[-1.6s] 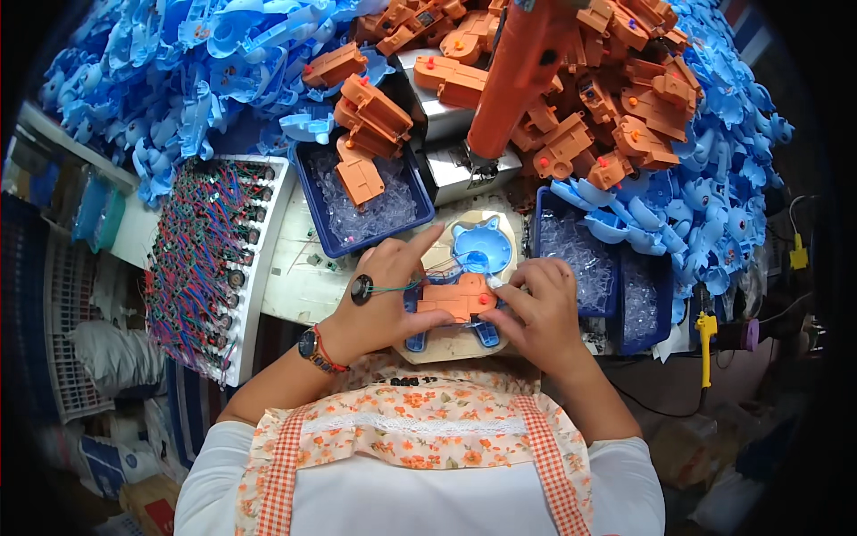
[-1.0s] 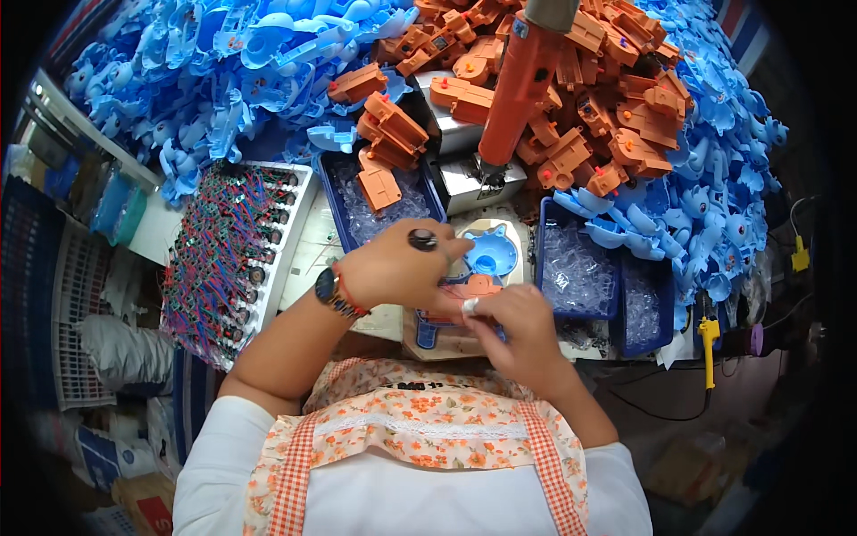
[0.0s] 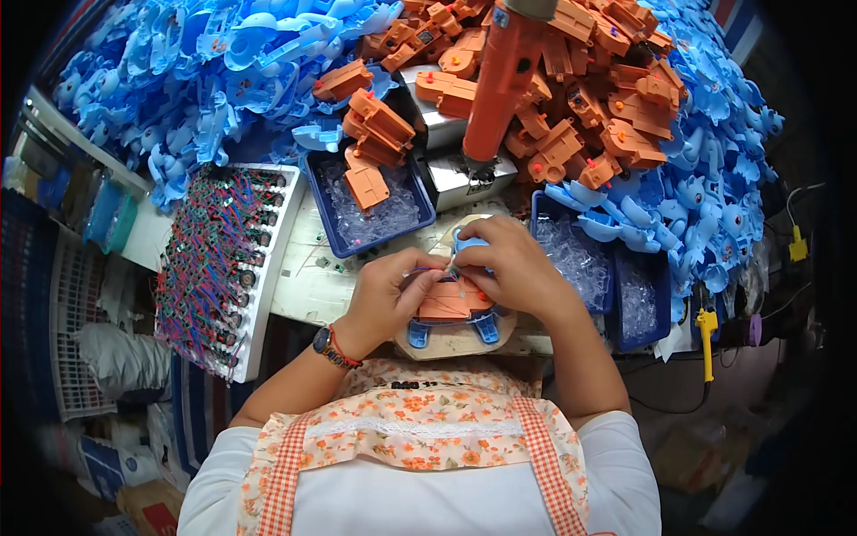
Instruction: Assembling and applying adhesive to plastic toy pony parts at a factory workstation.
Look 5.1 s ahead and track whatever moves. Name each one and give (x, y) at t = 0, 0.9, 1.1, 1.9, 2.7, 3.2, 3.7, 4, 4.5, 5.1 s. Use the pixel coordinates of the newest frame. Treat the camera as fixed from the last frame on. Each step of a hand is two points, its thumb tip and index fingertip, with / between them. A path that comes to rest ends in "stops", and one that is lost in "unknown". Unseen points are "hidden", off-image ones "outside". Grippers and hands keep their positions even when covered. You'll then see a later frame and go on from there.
left hand: (437, 274)/(438, 266) (445, 315)/(455, 306) (443, 318)/(455, 309) (401, 321)/(405, 293) (398, 310)/(398, 297) (396, 302)/(397, 284) (396, 298)/(399, 284) (398, 299)/(399, 285) (402, 306)/(404, 290) (410, 314)/(408, 289)
right hand: (471, 268)/(463, 254) (480, 261)/(478, 246) (478, 267)/(475, 251) (483, 273)/(487, 257) (484, 272)/(485, 261) (492, 275)/(481, 264) (427, 298)/(416, 282) (424, 300)/(414, 283) (427, 303)/(426, 296) (432, 312)/(428, 308)

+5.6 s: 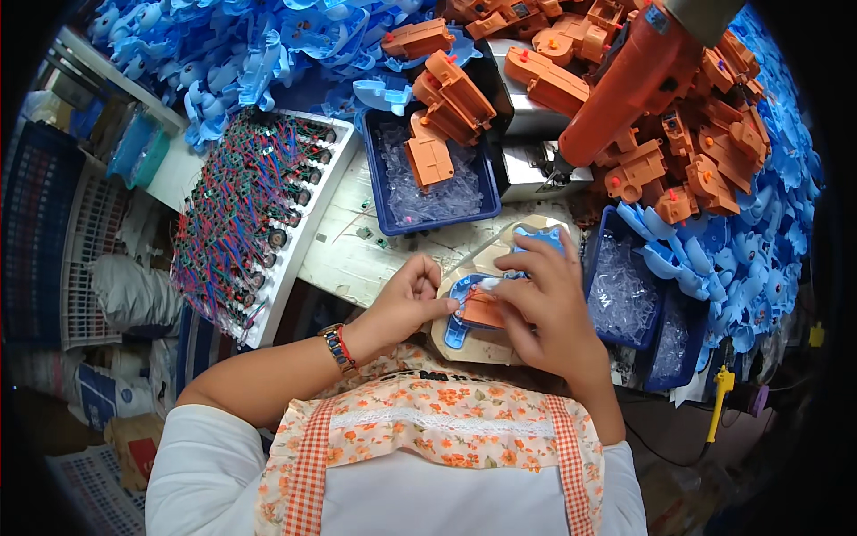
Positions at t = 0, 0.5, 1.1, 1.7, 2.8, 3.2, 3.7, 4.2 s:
left hand: (460, 305)/(440, 285) (452, 307)/(440, 281) (455, 302)/(440, 278) (491, 301)/(502, 289) (484, 279)/(485, 270) (484, 294)/(486, 287) (486, 319)/(503, 314) (490, 326)/(514, 312)
right hand: (502, 310)/(497, 301) (474, 322)/(469, 309) (540, 335)/(525, 316) (510, 332)/(525, 307) (512, 333)/(520, 317) (500, 327)/(513, 310) (520, 349)/(533, 339) (563, 322)/(567, 320)

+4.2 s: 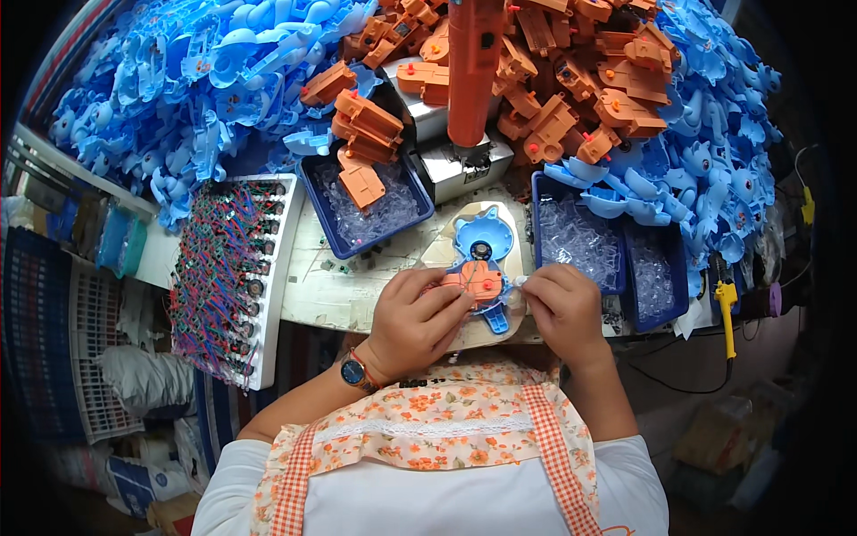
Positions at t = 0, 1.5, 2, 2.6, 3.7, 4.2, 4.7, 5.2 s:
left hand: (457, 316)/(473, 295) (473, 324)/(484, 307) (473, 325)/(482, 307) (470, 331)/(488, 308) (409, 340)/(458, 300) (428, 325)/(462, 303) (453, 323)/(464, 307) (438, 317)/(450, 306)
right hand: (527, 292)/(529, 288) (522, 299)/(526, 290) (516, 295)/(521, 289) (510, 314)/(513, 298) (487, 256)/(487, 240) (490, 261)/(488, 244) (498, 270)/(487, 258) (577, 265)/(573, 250)

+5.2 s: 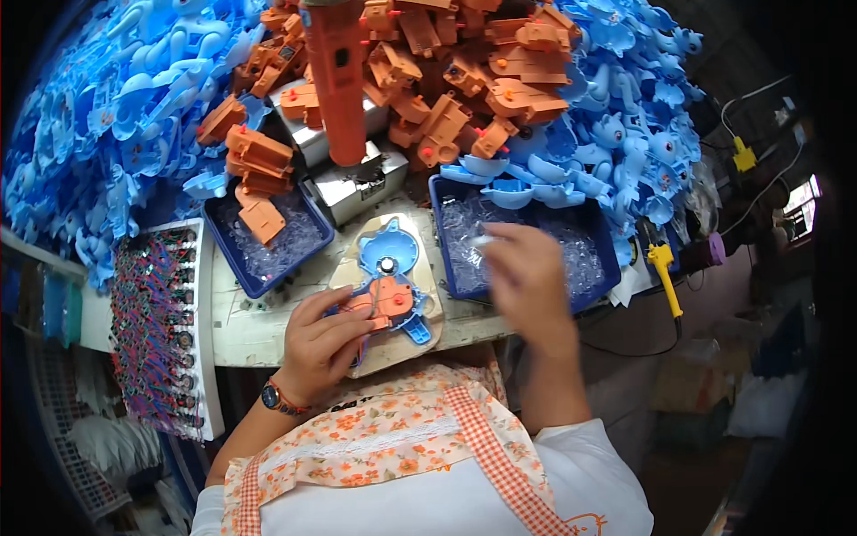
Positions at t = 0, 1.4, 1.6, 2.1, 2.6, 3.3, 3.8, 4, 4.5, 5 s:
blue pony shell half: hidden hidden hidden hidden hidden (619, 10) (625, 139) (408, 286) (260, 308) (323, 296)
left hand: (361, 338)/(369, 325) (367, 337)/(377, 324) (372, 341)/(379, 326) (373, 339)/(382, 326) (358, 330)/(375, 315) (368, 325)/(375, 313) (373, 332)/(370, 277) (403, 332)/(408, 285) (280, 331)/(274, 306) (332, 328)/(318, 294)
right hand: (493, 262)/(485, 248) (437, 322)/(438, 305) (444, 318)/(445, 300) (442, 313)/(443, 301) (551, 53)/(558, 45) (669, 44)/(667, 27) (701, 90)/(694, 68) (478, 167)/(448, 149) (388, 377)/(378, 371) (354, 335)/(345, 329)

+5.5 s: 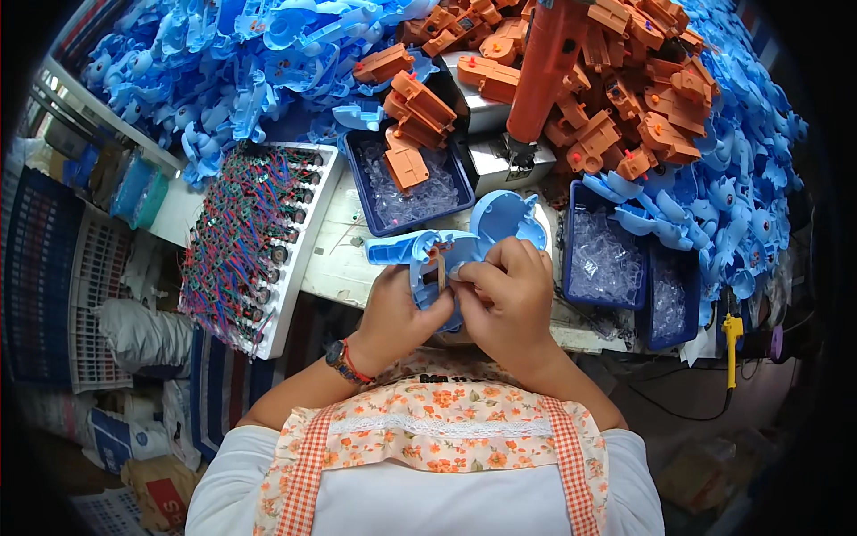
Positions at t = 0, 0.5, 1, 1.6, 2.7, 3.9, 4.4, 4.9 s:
blue pony shell half: (453, 251) (463, 234) (471, 245) (491, 260) (497, 268) (512, 270) stops
orange electric screwdriver: (546, 68) (546, 68) (546, 68) (546, 68) (546, 68) (546, 68) (574, 87) (599, 91)
left hand: (448, 292)/(445, 259) (452, 273)/(446, 246) (457, 262)/(469, 243) (466, 327)/(462, 296) (444, 311)/(454, 261) (517, 252)/(523, 218) (518, 253)/(521, 214) (516, 254)/(518, 213)
right hand: (462, 284)/(464, 277) (479, 278)/(486, 260) (500, 263)/(496, 229) (528, 296)/(518, 283) (508, 336)/(527, 279) (547, 190)/(580, 132) (532, 84)/(553, 62) (551, 74)/(563, 72)

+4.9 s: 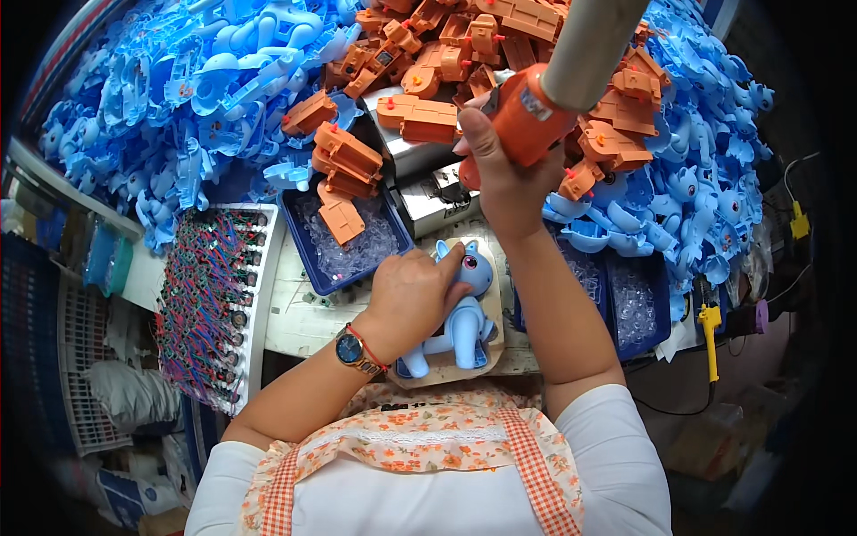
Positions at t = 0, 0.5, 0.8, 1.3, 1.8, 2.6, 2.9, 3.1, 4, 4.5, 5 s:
orange electric screwdriver: (516, 127) (508, 130) (514, 124) (530, 131) (514, 142) (519, 136) (543, 143) (559, 162) (553, 149) (581, 162) (576, 161)
orange plastic gearbox: (418, 118) (418, 118) (418, 118) (418, 118) (418, 118) (418, 118) (418, 118) (418, 118) (418, 118) (424, 104) (421, 68)
left hand: (463, 290)/(460, 249) (462, 290)/(459, 250) (463, 291)/(459, 250) (462, 291)/(459, 250) (462, 289)/(459, 249) (465, 291)/(459, 255) (465, 289)/(459, 255) (462, 289)/(457, 253) (462, 284)/(457, 253) (428, 137)/(432, 89) (417, 86)/(430, 45)
right hand: (464, 111)/(482, 103) (457, 121)/(471, 114) (462, 115)/(475, 109) (470, 129)/(485, 125) (455, 140)/(473, 144) (461, 119)/(474, 118) (477, 139)/(486, 131) (494, 165)/(501, 156) (489, 151)/(495, 141) (524, 161)/(534, 151) (514, 166)/(525, 150)

